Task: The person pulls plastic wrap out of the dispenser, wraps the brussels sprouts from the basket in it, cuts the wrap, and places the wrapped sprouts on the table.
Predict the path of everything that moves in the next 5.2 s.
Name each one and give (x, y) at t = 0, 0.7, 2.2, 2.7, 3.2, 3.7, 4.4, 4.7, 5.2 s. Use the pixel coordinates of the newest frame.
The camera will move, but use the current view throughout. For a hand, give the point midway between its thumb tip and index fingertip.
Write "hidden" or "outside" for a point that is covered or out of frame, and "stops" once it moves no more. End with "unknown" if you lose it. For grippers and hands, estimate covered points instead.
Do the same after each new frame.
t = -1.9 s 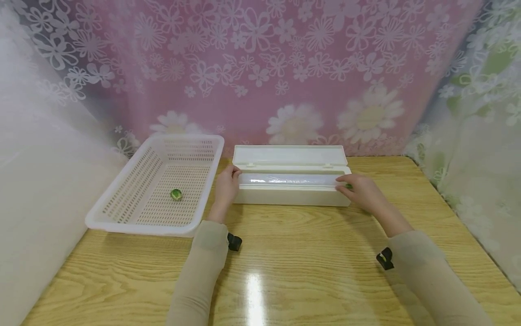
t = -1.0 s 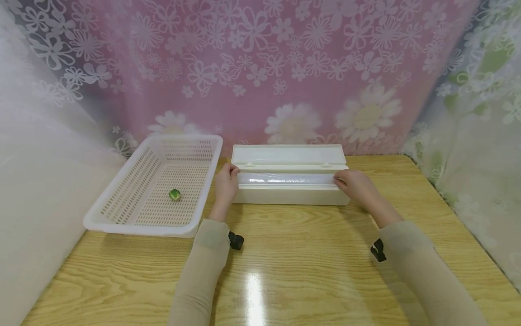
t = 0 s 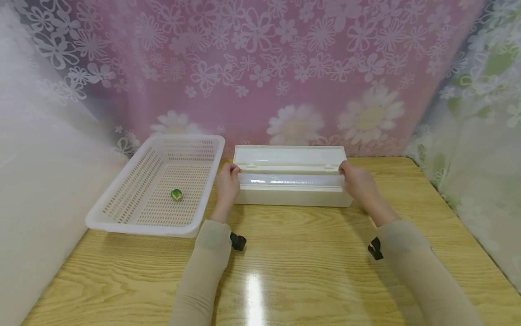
clear plastic wrap sheet: (290, 176) (290, 173) (292, 165) (293, 164) (294, 164) (294, 169) (290, 199) (289, 211) (290, 221)
left hand: (244, 168) (241, 164) (233, 152) (229, 148) (225, 147) (219, 153) (230, 201) (229, 218) (233, 244)
right hand: (348, 173) (351, 167) (366, 151) (373, 147) (381, 146) (384, 162) (365, 225) (355, 244) (351, 264)

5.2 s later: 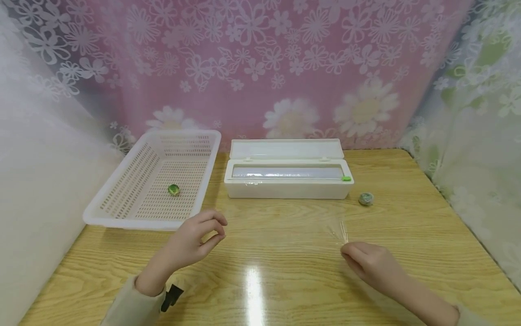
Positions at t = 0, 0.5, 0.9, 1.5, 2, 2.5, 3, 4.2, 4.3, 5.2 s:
clear plastic wrap sheet: (287, 214) (290, 220) stops
left hand: (231, 237) (238, 255) (242, 260) (240, 260) (242, 259) (245, 241) (208, 197) (183, 183) (184, 184) (184, 192)
right hand: (346, 254) (354, 260) (352, 265) (349, 267) (348, 261) stops

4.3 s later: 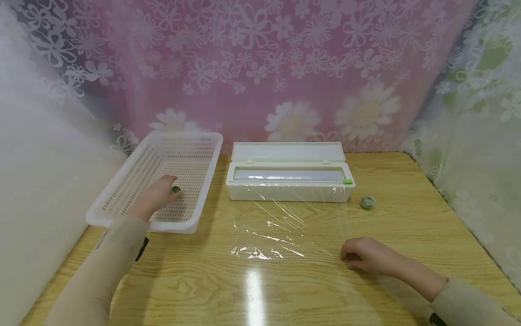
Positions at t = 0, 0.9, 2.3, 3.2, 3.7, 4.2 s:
green brussels sprout: (176, 190) (176, 192) (174, 185) (264, 222) (291, 246) (291, 248)
left hand: (185, 186) (185, 194) (182, 187) (270, 226) (292, 249) (293, 249)

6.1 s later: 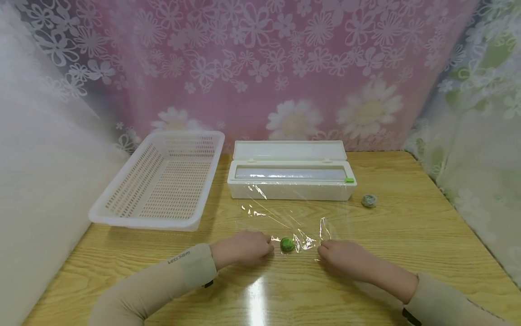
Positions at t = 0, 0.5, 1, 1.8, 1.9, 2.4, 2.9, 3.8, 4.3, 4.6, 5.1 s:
green brussels sprout: (287, 244) (287, 244) (290, 244) (289, 238) (289, 238) (286, 235) (286, 231) (288, 231) (290, 229) (290, 225) (288, 218)
clear plastic wrap sheet: (292, 220) (293, 216) (293, 214) (293, 215) (293, 214) (293, 211) (293, 210) (291, 208) (291, 205) (292, 203) (292, 199)
left hand: (270, 254) (291, 245) (293, 248) (293, 237) (293, 236) (293, 231) (290, 233) (291, 235) (293, 231) (295, 227) (293, 220)
right hand: (330, 259) (329, 250) (328, 248) (327, 239) (323, 239) (299, 242) (299, 240) (299, 237) (300, 229) (299, 227) (295, 222)

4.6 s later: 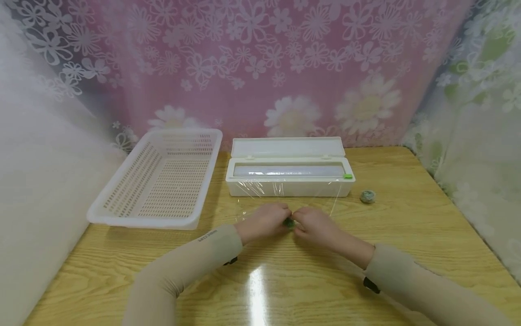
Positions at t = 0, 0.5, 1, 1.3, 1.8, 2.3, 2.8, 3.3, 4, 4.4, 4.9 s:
green brussels sprout: (289, 222) (287, 215) stops
clear plastic wrap sheet: (291, 200) (290, 196) (290, 193) (290, 193) (294, 201) (295, 201) (297, 200) (286, 198) (285, 200) (286, 200) (303, 205)
left hand: (294, 224) (292, 217) (295, 212) (296, 215) (293, 214) (293, 214) (293, 211) (276, 208) (254, 210) (261, 211) (274, 206)
right hand: (299, 224) (294, 219) (292, 213) (295, 210) (320, 214) (336, 211) (311, 208) (297, 213) (297, 213) (300, 209) (325, 184)

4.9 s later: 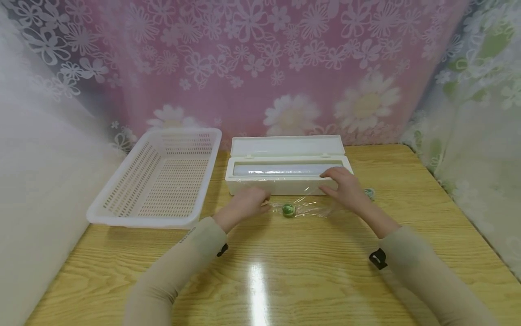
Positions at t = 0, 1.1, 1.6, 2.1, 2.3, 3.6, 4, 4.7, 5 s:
green slide cutter: (347, 174) (347, 174) (347, 174) (348, 176) (347, 177) (346, 176) (346, 175) (327, 176) (320, 176)
left hand: (274, 205) (322, 177) (344, 171) (355, 177) (353, 177) (344, 179) (343, 178) (324, 177) (317, 177)
right hand: (325, 182) (347, 171) stops

